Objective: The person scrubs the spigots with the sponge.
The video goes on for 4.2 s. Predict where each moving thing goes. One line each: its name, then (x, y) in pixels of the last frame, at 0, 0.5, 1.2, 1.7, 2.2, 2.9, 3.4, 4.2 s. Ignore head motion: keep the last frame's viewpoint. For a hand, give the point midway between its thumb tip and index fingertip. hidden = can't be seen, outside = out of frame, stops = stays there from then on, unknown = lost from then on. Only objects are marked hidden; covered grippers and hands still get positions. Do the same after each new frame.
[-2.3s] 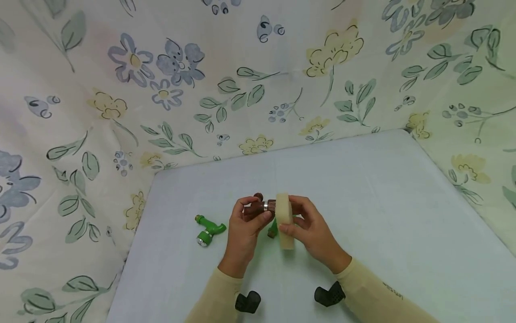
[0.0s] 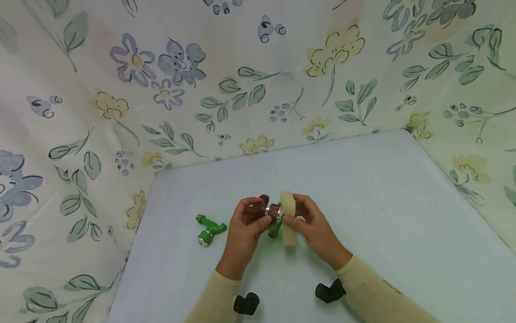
brown spigot: (262, 209) (259, 202) (230, 191) (232, 203) stops
green spigot: (277, 228) (277, 228) (277, 228) (277, 228) (277, 228) (277, 228) (295, 220) (289, 202)
beige sponge: (289, 217) (282, 224) (286, 223) (288, 223) (293, 219) (322, 209) (331, 213) (301, 217)
left hand: (264, 209) (259, 201) (233, 194) (234, 207) (235, 205) (287, 200) (300, 222) (282, 202)
right hand: (287, 209) (280, 218) (284, 217) (286, 217) (292, 212) (323, 202) (332, 205) (300, 213)

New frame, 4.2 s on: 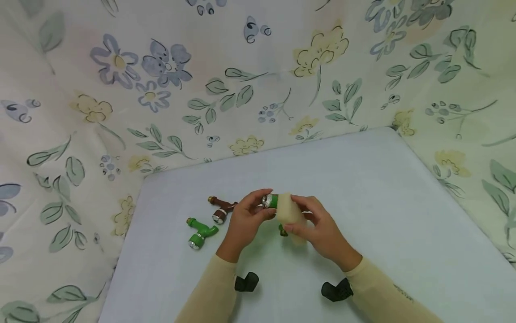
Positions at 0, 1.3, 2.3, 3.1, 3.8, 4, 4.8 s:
green spigot: (276, 203) (274, 212) (270, 204) (274, 214) (269, 209) (268, 202) (270, 203)
beige sponge: (290, 216) (290, 217) (283, 223) (293, 212) (285, 218) (281, 224) (284, 222)
right hand: (289, 213) (287, 213) (278, 222) (290, 206) (282, 217) (278, 224) (280, 222)

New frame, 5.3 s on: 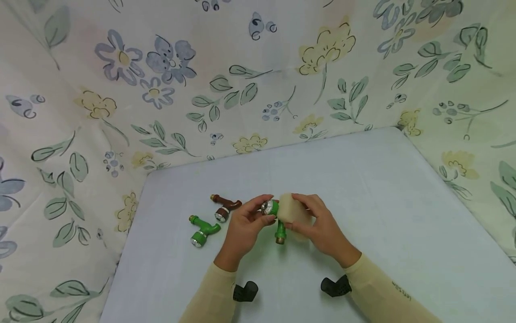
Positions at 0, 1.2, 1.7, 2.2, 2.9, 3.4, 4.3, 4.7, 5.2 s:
green spigot: (277, 212) (271, 202) (268, 201) (274, 208) (276, 211) (276, 211) (267, 202) (270, 205) (275, 208)
beige sponge: (293, 214) (283, 227) (286, 225) (291, 213) (297, 209) (297, 210) (285, 226) (286, 222) (291, 213)
left hand: (271, 208) (264, 202) (259, 200) (262, 203) (264, 205) (265, 205) (258, 201) (261, 203) (265, 205)
right hand: (290, 211) (281, 226) (284, 223) (288, 212) (296, 201) (296, 203) (283, 222) (285, 217) (290, 209)

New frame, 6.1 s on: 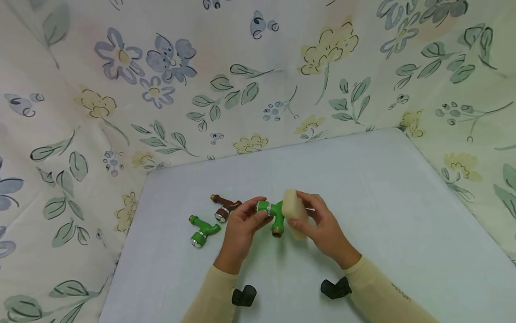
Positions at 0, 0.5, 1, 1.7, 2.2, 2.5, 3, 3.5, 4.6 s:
green spigot: (276, 211) (271, 207) (271, 205) (277, 193) (271, 223) (275, 222) (281, 217) (280, 217) (271, 213)
beige sponge: (294, 212) (288, 222) (287, 223) (282, 219) (284, 215) (288, 210) (296, 204) (294, 208) (283, 222)
left hand: (265, 207) (262, 204) (265, 208) (277, 216) (277, 219) (279, 221) (282, 223) (282, 222) (276, 218)
right hand: (294, 209) (286, 218) (286, 218) (281, 220) (283, 215) (287, 211) (295, 201) (293, 204) (281, 219)

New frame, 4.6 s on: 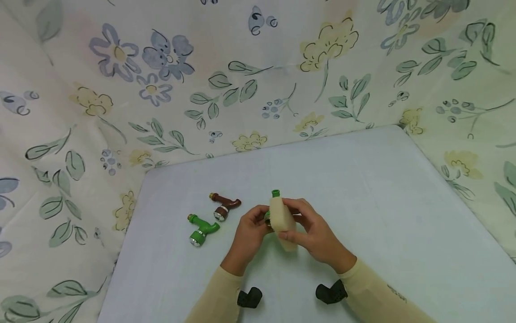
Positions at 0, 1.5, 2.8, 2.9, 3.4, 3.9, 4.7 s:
beige sponge: (282, 222) (294, 212) (283, 222) (284, 222) (289, 221) (291, 221) (285, 225)
right hand: (281, 218) (293, 204) (281, 217) (282, 216) (286, 213) (286, 213) (282, 218)

